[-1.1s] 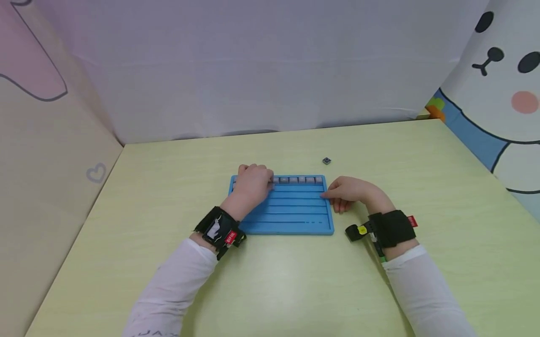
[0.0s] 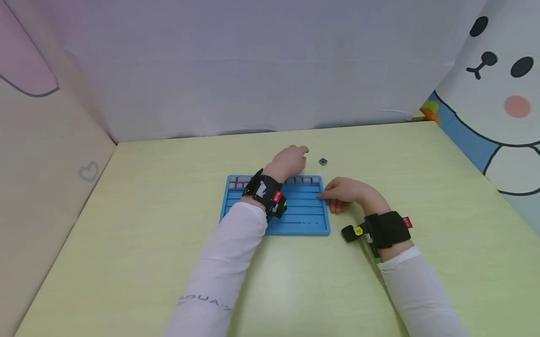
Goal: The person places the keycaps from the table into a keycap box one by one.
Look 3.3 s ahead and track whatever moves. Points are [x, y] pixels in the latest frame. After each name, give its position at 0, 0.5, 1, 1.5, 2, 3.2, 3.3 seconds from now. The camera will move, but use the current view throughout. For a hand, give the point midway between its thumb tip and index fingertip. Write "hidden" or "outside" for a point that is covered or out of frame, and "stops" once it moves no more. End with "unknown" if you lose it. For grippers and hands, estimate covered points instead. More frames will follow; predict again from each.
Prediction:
small gray keycap: [323, 161] [324, 161] [326, 162] hidden hidden [292, 164] [289, 164]
left hand: [306, 155] [322, 162] [325, 172] [322, 171] [319, 164] [297, 166] [295, 167]

